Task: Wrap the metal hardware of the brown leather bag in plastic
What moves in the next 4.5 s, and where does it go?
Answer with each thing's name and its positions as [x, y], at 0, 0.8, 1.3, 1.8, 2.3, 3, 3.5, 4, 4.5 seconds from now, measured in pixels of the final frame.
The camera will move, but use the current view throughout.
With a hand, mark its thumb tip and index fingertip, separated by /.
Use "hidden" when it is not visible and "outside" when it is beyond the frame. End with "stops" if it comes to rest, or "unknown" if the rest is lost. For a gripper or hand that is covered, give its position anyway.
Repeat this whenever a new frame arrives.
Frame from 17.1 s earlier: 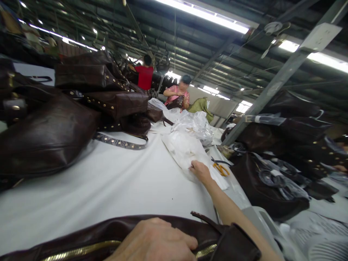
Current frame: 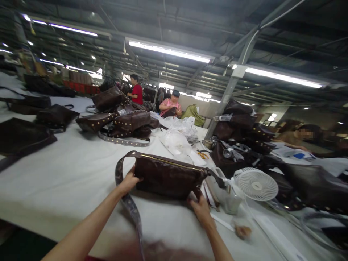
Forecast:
small clear plastic wrap piece: hidden [203, 231] [200, 240] [221, 248] [210, 217] [195, 223] [186, 197] [198, 184] [201, 189]
left hand: [143, 176]/[144, 162] [169, 168]/[168, 152] [174, 177]/[178, 158] [162, 172]/[175, 169] [202, 206]/[202, 189] [193, 227]/[189, 225] [188, 194]/[188, 197] [202, 179]/[200, 188] [204, 185]/[202, 185]

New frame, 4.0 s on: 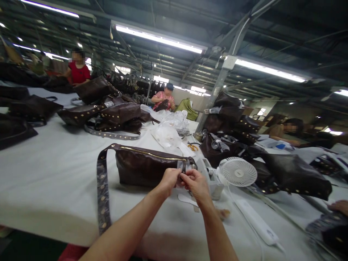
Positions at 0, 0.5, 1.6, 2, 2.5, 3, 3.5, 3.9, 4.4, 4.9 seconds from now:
brown leather bag with studded strap: [150, 167] [149, 168] [151, 170] [151, 172] [150, 175] stops
small clear plastic wrap piece: [181, 173] [184, 177] [183, 192] [185, 196] [187, 196] [189, 195] [186, 202] [185, 202] [185, 205] [185, 194]
left hand: [185, 168]/[183, 176] [187, 174]/[185, 174] [187, 182]/[180, 183] [189, 186]/[183, 189] [191, 204]/[187, 198] [188, 190]/[188, 197] [189, 193]/[188, 196] [189, 191]/[186, 198] [191, 197]/[186, 204] [185, 187]/[183, 194]
right hand: [180, 173]/[185, 175] [188, 169]/[189, 176] [186, 173]/[186, 177] [188, 180]/[188, 186] [190, 182]/[188, 188] [189, 183]/[187, 187] [190, 190]/[188, 193] [189, 186]/[187, 187] [189, 186]/[187, 192] [189, 186]/[186, 194]

